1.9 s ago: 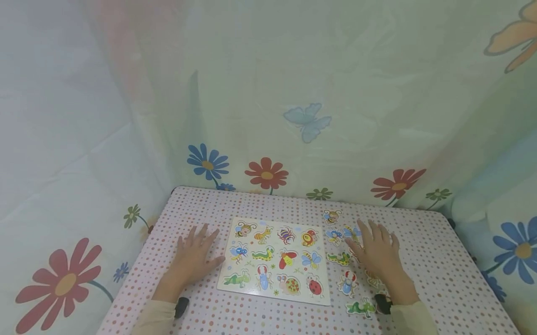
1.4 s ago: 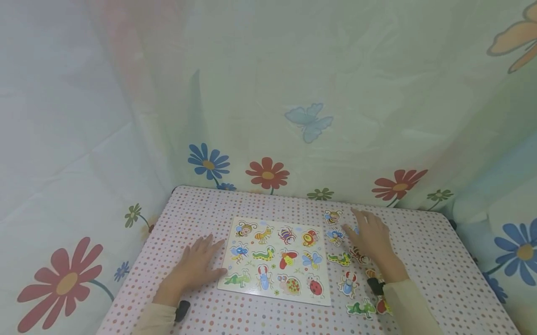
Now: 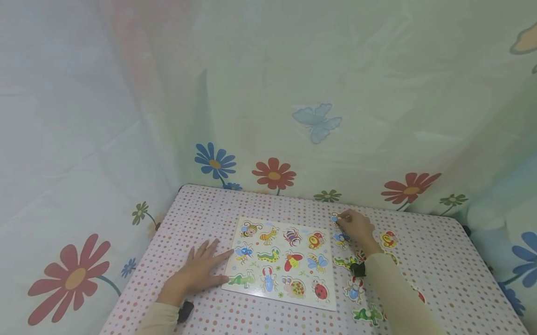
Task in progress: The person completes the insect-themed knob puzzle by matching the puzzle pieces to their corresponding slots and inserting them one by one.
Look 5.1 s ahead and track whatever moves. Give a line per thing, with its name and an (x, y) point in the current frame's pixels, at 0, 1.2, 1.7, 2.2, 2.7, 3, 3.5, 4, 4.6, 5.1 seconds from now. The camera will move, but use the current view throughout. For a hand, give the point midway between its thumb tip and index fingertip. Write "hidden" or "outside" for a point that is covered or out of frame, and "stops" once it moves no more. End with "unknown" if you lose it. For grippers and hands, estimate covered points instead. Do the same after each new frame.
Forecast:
blue-winged bee puzzle piece: (337, 219) (318, 218) (300, 220) (280, 223) (264, 225) (254, 226) (247, 229) stops
right hand: (351, 219) (332, 217) (314, 218) (293, 220) (277, 223) (268, 223) (260, 227) stops

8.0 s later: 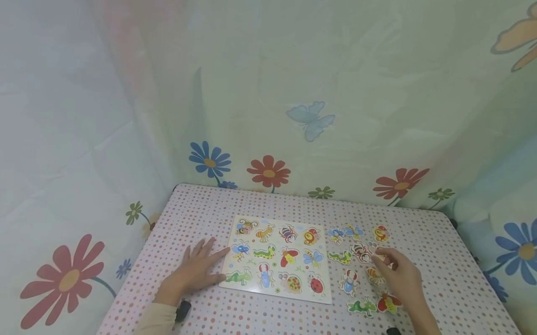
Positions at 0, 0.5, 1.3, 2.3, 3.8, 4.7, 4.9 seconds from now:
orange ant puzzle piece: (375, 274) (375, 274) (375, 275) (361, 268) (292, 233) (264, 232) (262, 232)
right hand: (385, 254) (391, 269) (390, 274) (375, 264) (306, 232) (276, 229) (275, 230)

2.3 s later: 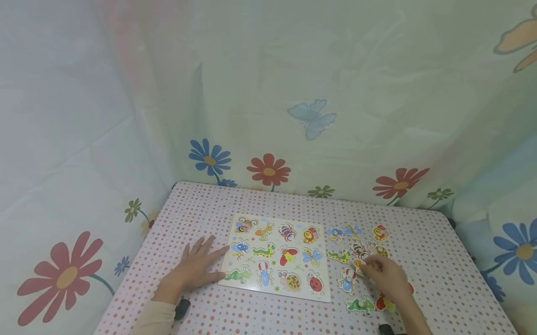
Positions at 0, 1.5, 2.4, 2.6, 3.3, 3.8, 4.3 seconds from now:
orange ant puzzle piece: (361, 267) (292, 231) (263, 230) stops
right hand: (374, 263) (305, 231) (276, 227) (274, 229) (273, 231) (274, 232) (283, 223)

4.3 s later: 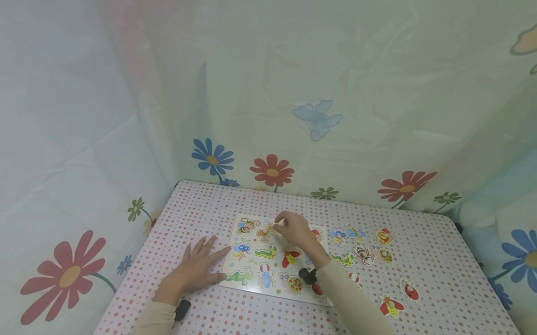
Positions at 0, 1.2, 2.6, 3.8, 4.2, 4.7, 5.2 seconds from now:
striped spider puzzle piece: (363, 253) (363, 253) (363, 253) (363, 253) (360, 252) (348, 245) (332, 239)
right hand: (286, 225) (341, 227) (379, 249) (377, 255) (375, 253) (361, 246) (343, 238)

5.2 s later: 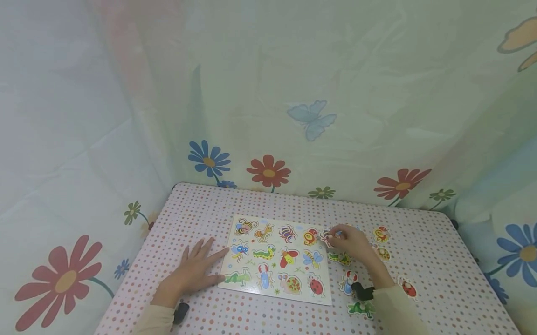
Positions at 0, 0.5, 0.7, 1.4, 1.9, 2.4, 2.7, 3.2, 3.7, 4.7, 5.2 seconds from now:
striped spider puzzle piece: (330, 238) (309, 235) (303, 234) (288, 234) stops
right hand: (341, 237) (322, 233) (315, 232) (301, 231) (299, 233) (299, 232) (298, 233) (298, 233) (309, 225) (359, 225) (388, 224)

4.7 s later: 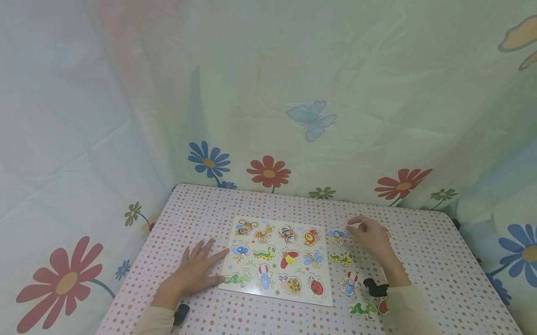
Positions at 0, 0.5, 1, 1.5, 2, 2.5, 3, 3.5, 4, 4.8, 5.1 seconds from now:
red and yellow bug puzzle piece: (382, 234) (382, 234) (382, 234) (381, 234) (381, 234) (376, 232) (358, 231) (341, 234) (327, 235) (311, 237) (310, 238)
right hand: (360, 225) (389, 225) (399, 231) (399, 235) (399, 234) (393, 232) (374, 228) (356, 232) (341, 232) (326, 236) (324, 236)

